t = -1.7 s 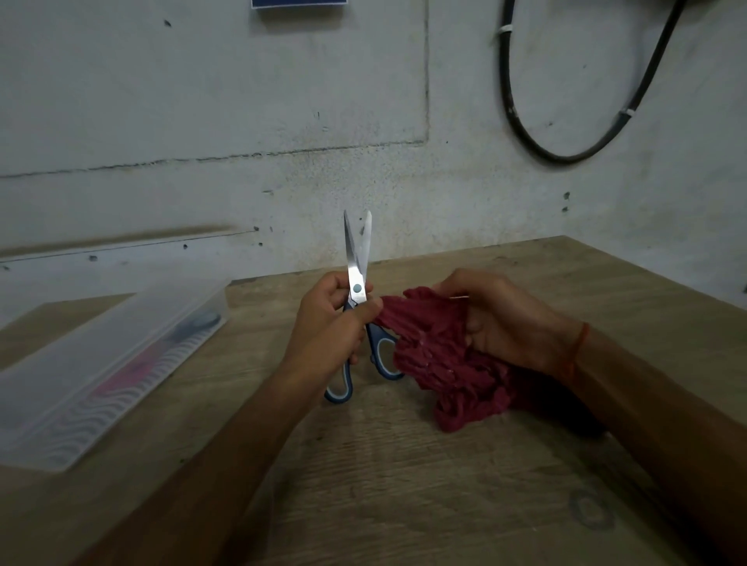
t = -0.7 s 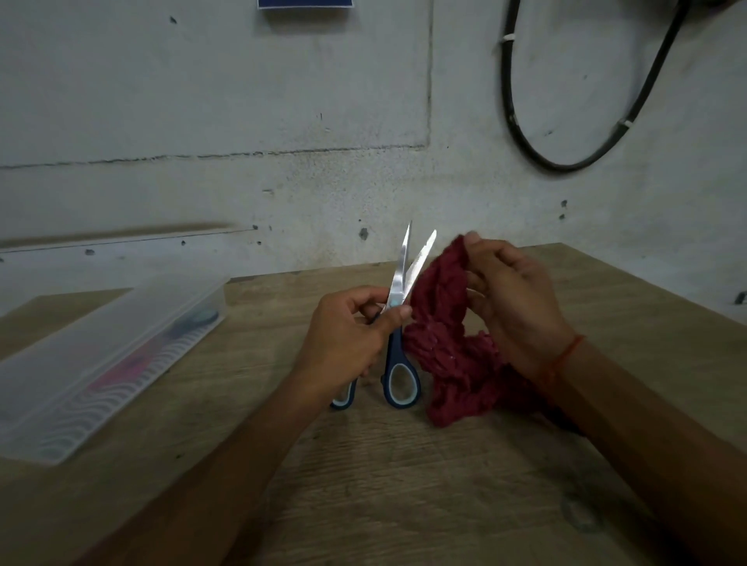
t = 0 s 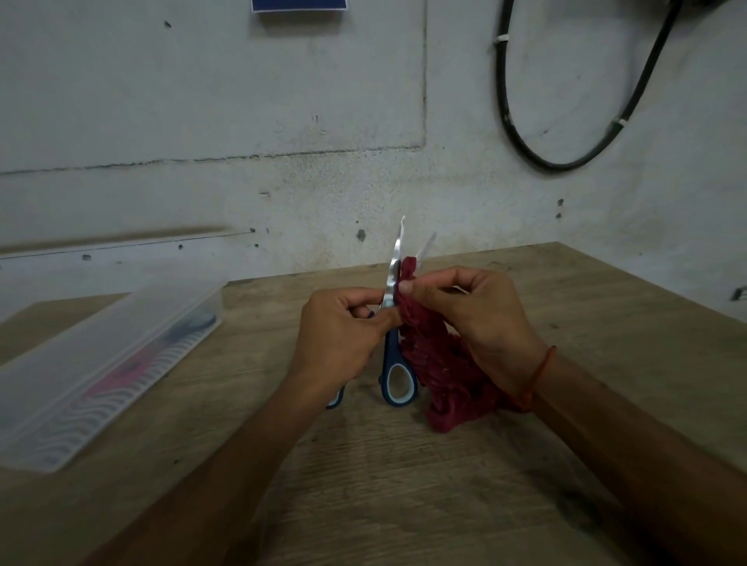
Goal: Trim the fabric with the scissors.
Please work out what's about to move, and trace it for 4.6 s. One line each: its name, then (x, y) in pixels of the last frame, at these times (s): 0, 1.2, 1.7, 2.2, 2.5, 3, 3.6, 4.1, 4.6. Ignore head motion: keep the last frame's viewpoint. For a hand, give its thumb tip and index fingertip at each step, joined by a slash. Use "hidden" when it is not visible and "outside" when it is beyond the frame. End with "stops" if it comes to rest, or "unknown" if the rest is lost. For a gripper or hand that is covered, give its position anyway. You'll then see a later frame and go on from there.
blue-handled scissors: (390, 307) (406, 308) (394, 310) (389, 316) (394, 312) (374, 316) (379, 312) (392, 307) (390, 315)
dark red cloth: (446, 362) (451, 369) (451, 369) (447, 362) (447, 372) (432, 377) (436, 375) (439, 368) (441, 369)
left hand: (408, 298)/(403, 286) (420, 309)/(402, 336) (407, 311)/(386, 347) (407, 313)/(376, 352) (414, 310)/(389, 351) (387, 314)/(383, 352) (395, 306)/(386, 348) (412, 307)/(389, 350) (414, 310)/(393, 354)
right hand: (405, 290)/(411, 289) (417, 271)/(405, 277) (404, 282)/(399, 284) (405, 268)/(394, 280) (406, 269)/(395, 283) (378, 291)/(371, 297) (377, 264)/(383, 304) (415, 245)/(397, 264) (418, 242)/(406, 262)

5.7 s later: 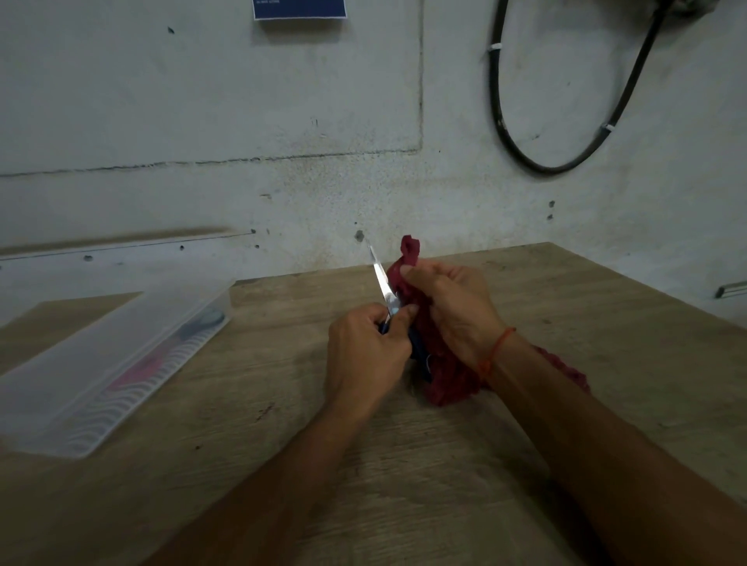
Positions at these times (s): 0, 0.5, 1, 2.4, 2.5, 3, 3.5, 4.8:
dark red cloth: (441, 357) (444, 353) (445, 338) (454, 354) (450, 359) (455, 371) stops
left hand: (414, 304)/(389, 346) (416, 304)/(393, 345) (421, 305)/(392, 346) (425, 307)/(400, 348) (417, 306)/(394, 344) (427, 308)/(413, 344) (424, 306)/(407, 345) (429, 310)/(405, 340)
right hand: (404, 270)/(397, 278) (415, 262)/(407, 269) (436, 246)/(424, 258) (418, 266)/(410, 276) (401, 287)/(393, 295) (419, 261)/(407, 288) (412, 265)/(400, 289) (427, 249)/(409, 281)

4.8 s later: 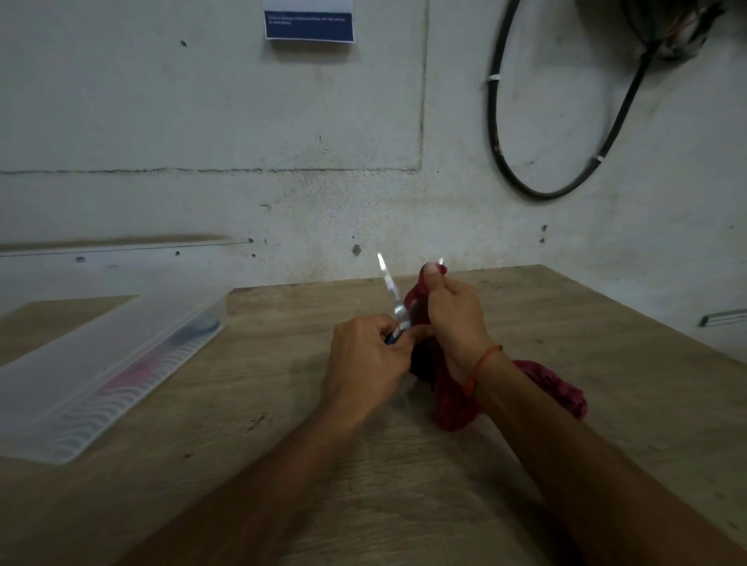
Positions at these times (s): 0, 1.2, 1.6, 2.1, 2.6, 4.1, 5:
blue-handled scissors: (403, 319) (395, 321) (393, 313) (383, 319) (387, 316) (388, 306) (373, 306)
dark red cloth: (448, 385) (442, 371) (443, 372) (444, 374) (451, 352) (437, 369) (422, 376)
left hand: (427, 326)/(402, 354) (400, 322)/(392, 342) (403, 318)/(389, 340) (395, 322)/(378, 347) (397, 320)/(386, 342) (380, 289)/(338, 237) (384, 307)/(383, 309)
right hand: (426, 265)/(408, 296) (407, 290)/(403, 306) (416, 279)/(405, 300) (409, 281)/(427, 276) (462, 279)/(471, 271) (394, 291)/(390, 310) (388, 299)/(372, 314)

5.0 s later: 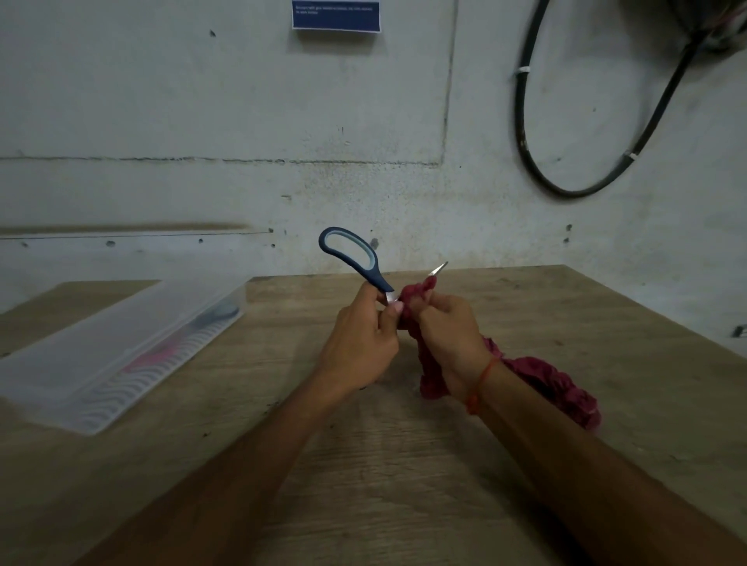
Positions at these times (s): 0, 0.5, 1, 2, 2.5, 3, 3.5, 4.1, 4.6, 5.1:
blue-handled scissors: (391, 299) (388, 306) (383, 314) (384, 313) (391, 309) (387, 312) (392, 313) (401, 316) (386, 313) (396, 317)
dark red cloth: (437, 371) (449, 352) (468, 348) (456, 345) (448, 335) (440, 338) (439, 354) (447, 346) (424, 354) (436, 346)
left hand: (402, 301)/(400, 303) (392, 301)/(391, 305) (384, 308)/(385, 315) (385, 305)/(390, 317) (389, 302)/(393, 317) (388, 303)/(390, 320) (395, 300)/(398, 320) (414, 300)/(412, 323) (398, 302)/(400, 324) (408, 305)/(407, 327)
right hand: (406, 293)/(389, 307) (439, 280)/(420, 286) (460, 260)/(465, 252) (457, 280)/(442, 292) (449, 278)/(437, 284) (437, 282)/(423, 286) (405, 312)/(391, 306) (435, 291)/(431, 289) (401, 312)/(394, 310) (428, 303)/(420, 291)

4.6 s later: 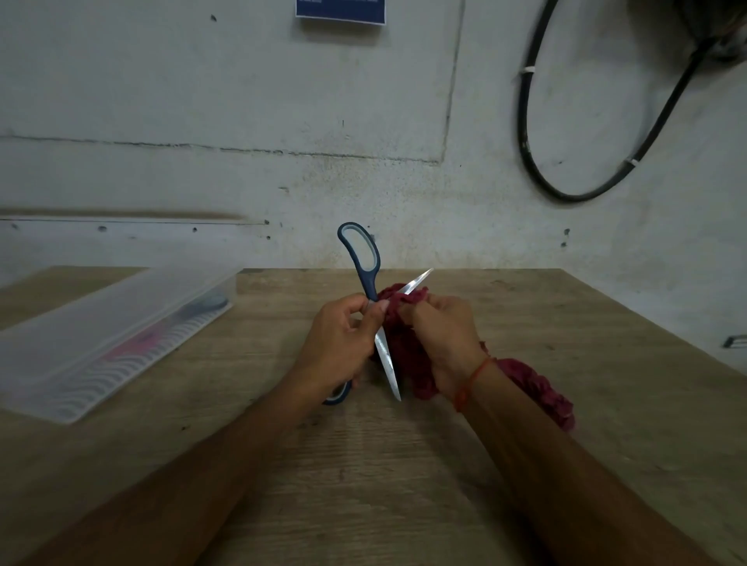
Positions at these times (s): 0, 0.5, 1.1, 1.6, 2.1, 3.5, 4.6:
blue-handled scissors: (375, 310) (385, 315) (385, 312) (383, 311) (366, 309) (363, 306) (359, 309)
dark red cloth: (412, 354) (424, 346) (474, 347) (451, 348) (436, 349) stops
left hand: (387, 299)/(389, 322) (397, 303)/(395, 326) (397, 305)/(390, 326) (398, 305)/(391, 326) (378, 299)/(372, 317) (371, 297)/(359, 325) (368, 298)/(354, 329)
right hand: (390, 310)/(383, 307) (418, 302)/(410, 289) (500, 284)/(500, 272) (443, 280)/(435, 281) (437, 286)/(435, 291) (421, 289)/(422, 294) (425, 289)/(421, 297)

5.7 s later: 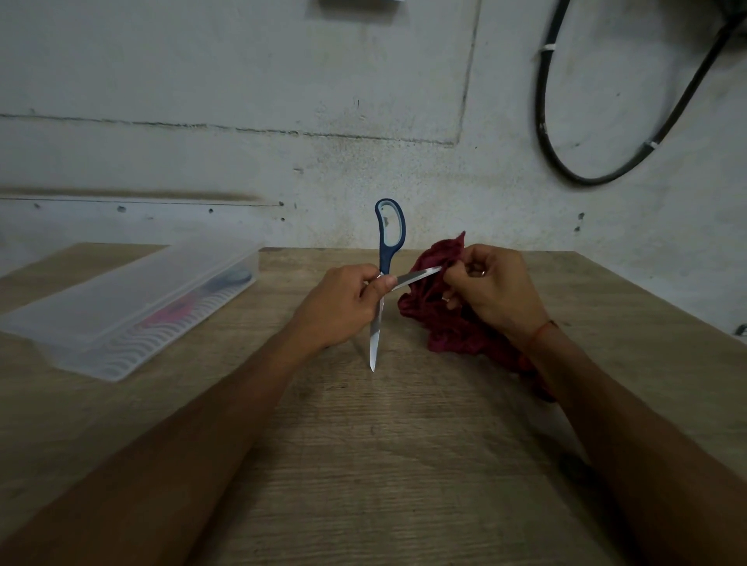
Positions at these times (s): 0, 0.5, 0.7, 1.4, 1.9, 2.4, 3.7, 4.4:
blue-handled scissors: (384, 282) (391, 282) (403, 279) (398, 275) (401, 286) (386, 263) (388, 260) (390, 279)
dark red cloth: (455, 323) (459, 322) (469, 320) (463, 316) (555, 315) (527, 337) (529, 338) (536, 332)
left hand: (393, 274)/(382, 300) (386, 276)/(385, 300) (399, 284)/(401, 296) (399, 278)/(393, 296) (403, 287)/(393, 307) (394, 293)/(390, 305) (396, 292)/(394, 306) (395, 283)/(377, 306)
right hand: (446, 266)/(444, 276) (455, 258)/(450, 270) (472, 249)/(459, 258) (470, 246)/(460, 247) (480, 221)/(479, 219) (402, 285)/(398, 286) (405, 282)/(403, 279) (448, 248)/(440, 242)

